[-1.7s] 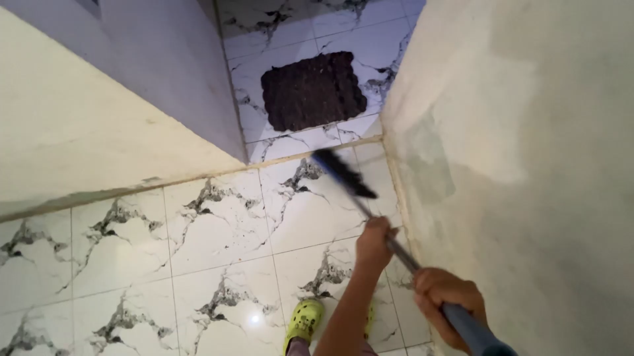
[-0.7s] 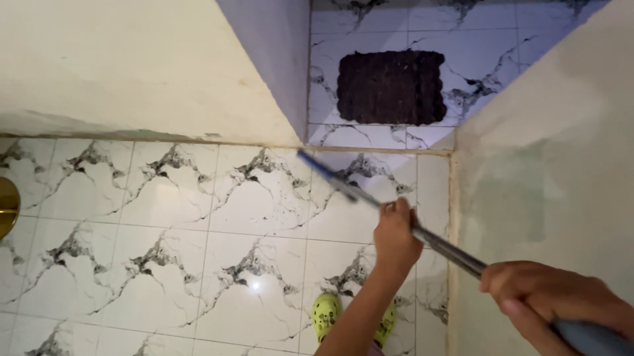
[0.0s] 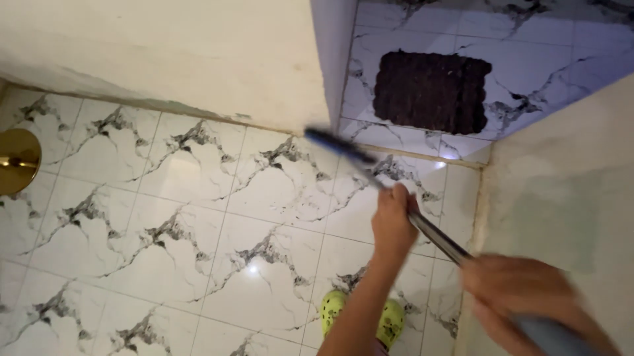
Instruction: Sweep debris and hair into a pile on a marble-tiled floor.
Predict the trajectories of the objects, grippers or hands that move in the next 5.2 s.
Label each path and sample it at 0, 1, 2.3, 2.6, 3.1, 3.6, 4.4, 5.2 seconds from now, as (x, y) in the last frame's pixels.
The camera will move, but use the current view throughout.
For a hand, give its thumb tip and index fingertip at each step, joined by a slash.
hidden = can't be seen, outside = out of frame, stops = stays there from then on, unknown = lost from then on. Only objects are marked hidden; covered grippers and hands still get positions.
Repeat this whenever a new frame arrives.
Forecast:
blue broom with metal handle: (414, 218) (312, 211) (380, 318) (379, 342) outside outside (331, 308) (272, 241)
left hand: (411, 194)/(404, 194) (321, 193)/(316, 196) (374, 306)/(373, 300) (386, 338)/(385, 333) outside outside (339, 288)/(337, 287) (286, 233)/(285, 231)
right hand: (455, 287)/(490, 296) (357, 267)/(373, 278) outside outside outside outside (383, 328)/(386, 336) (288, 243)/(290, 248)

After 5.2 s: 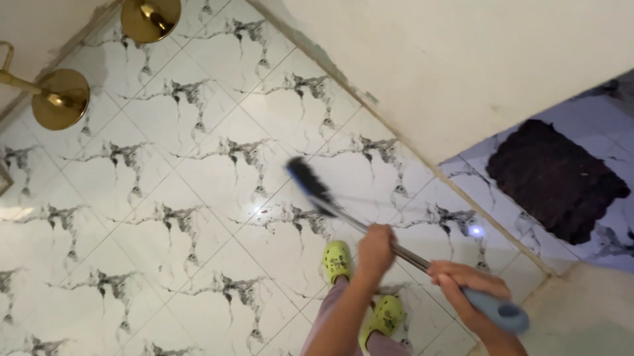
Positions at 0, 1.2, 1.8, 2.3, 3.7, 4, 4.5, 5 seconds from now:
blue broom with metal handle: (394, 248) (387, 168) (351, 152) (360, 107) (238, 72) (283, 39) (203, 61) outside
left hand: (390, 240)/(390, 238) (383, 153)/(378, 158) (353, 152)/(350, 153) (373, 118)/(368, 119) (260, 86)/(257, 90) (270, 24)/(265, 27) (225, 77)/(223, 80) outside
right hand: (442, 275)/(442, 280) (438, 215)/(436, 216) (415, 155)/(403, 152) (396, 88)/(399, 90) (242, 34)/(242, 33) (345, 39)/(332, 42) (190, 26)/(193, 25) outside

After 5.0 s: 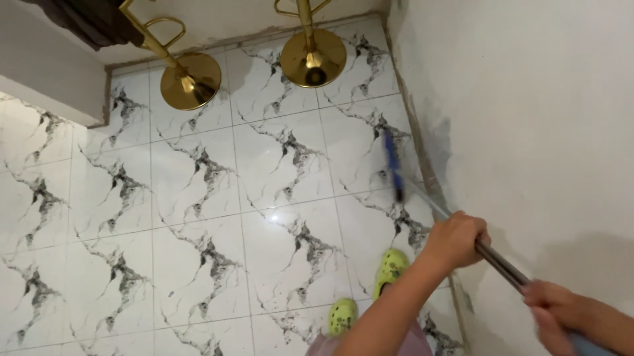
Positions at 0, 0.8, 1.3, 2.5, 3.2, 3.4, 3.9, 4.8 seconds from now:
blue broom with metal handle: (477, 245) (445, 188) (465, 105) (303, 116) (344, 145) (317, 176) (447, 165) (372, 158)
left hand: (483, 241)/(478, 242) (442, 194)/(437, 195) (468, 112)/(467, 112) (308, 126)/(305, 127) (362, 159)/(356, 157) (329, 184)/(322, 181) (457, 160)/(449, 162) (376, 168)/(367, 161)
right hand: (540, 310)/(539, 309) (495, 194)/(504, 196) (542, 111)/(546, 106) (323, 104)/(329, 106) (377, 132)/(379, 145) (354, 158)/(356, 164) (509, 193)/(513, 191) (449, 150)/(441, 148)

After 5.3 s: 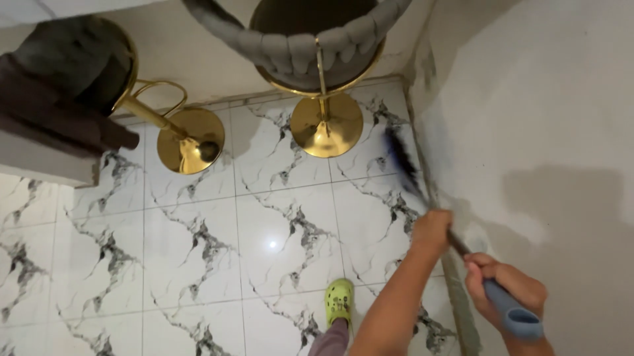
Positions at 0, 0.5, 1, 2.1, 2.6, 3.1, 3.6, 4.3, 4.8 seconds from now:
blue broom with metal handle: (448, 234) (406, 240) (420, 187) (409, 191) (461, 225) (441, 203) (495, 244) (434, 232) (365, 282)
left hand: (444, 230)/(446, 225) (402, 244)/(401, 240) (441, 221)/(437, 223) (415, 227)/(418, 214) (515, 283)/(501, 276) (448, 238)/(452, 219) (534, 302)/(528, 290) (448, 246)/(443, 242) (386, 293)/(383, 290)
right hand: (470, 261)/(478, 270) (521, 286)/(496, 278) (454, 264)/(453, 250) (417, 231)/(415, 222) unknown

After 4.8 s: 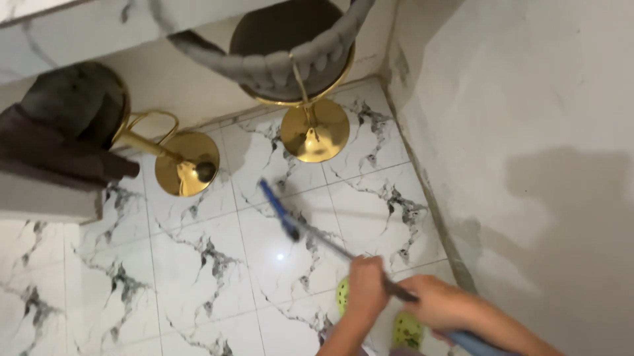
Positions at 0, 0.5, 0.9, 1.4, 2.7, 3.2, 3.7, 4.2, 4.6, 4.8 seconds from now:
blue broom with metal handle: (365, 269) (526, 317) (459, 346) (418, 339) (270, 329) (309, 196) (265, 204) (275, 135) (245, 165) (234, 189)
left hand: (386, 277)/(383, 275) (548, 334)/(532, 326) (489, 353)/(479, 349) (438, 335)/(426, 332) (291, 323)/(284, 322) (330, 205)/(323, 203) (279, 199)/(277, 197) (295, 148)/(294, 138) (264, 169)/(263, 169) (253, 181)/(250, 187)
right hand: (409, 308)/(399, 299) (555, 353)/outside outside outside (290, 340)/(294, 335) (333, 232)/(341, 226) (287, 201)/(290, 202) (283, 149)/(287, 149) (256, 184)/(260, 181) (258, 192)/(257, 191)

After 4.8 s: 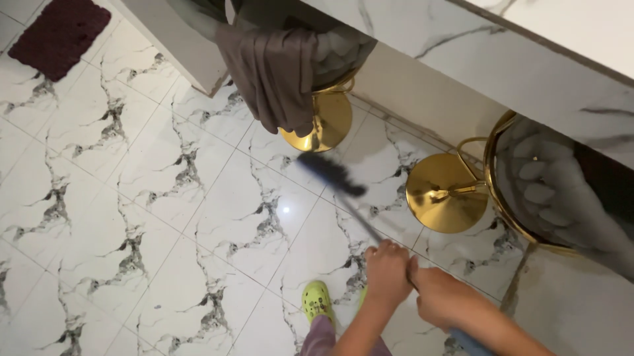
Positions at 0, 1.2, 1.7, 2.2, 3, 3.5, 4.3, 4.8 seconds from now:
blue broom with metal handle: (391, 252) (409, 190) (371, 283) (441, 310) (378, 281) (286, 291) (293, 206) (248, 115)
left hand: (418, 263)/(408, 265) (404, 234)/(420, 197) (389, 314)/(386, 304) (467, 351)/(457, 346) (409, 309)/(396, 301) (317, 311)/(306, 302) (320, 220)/(313, 215) (273, 132)/(261, 112)
right hand: (426, 297)/(418, 283) (423, 221)/(422, 215) (398, 329)/(389, 314) outside (401, 335)/(399, 324) (307, 322)/(306, 320) (315, 222)/(312, 222) (267, 149)/(274, 147)

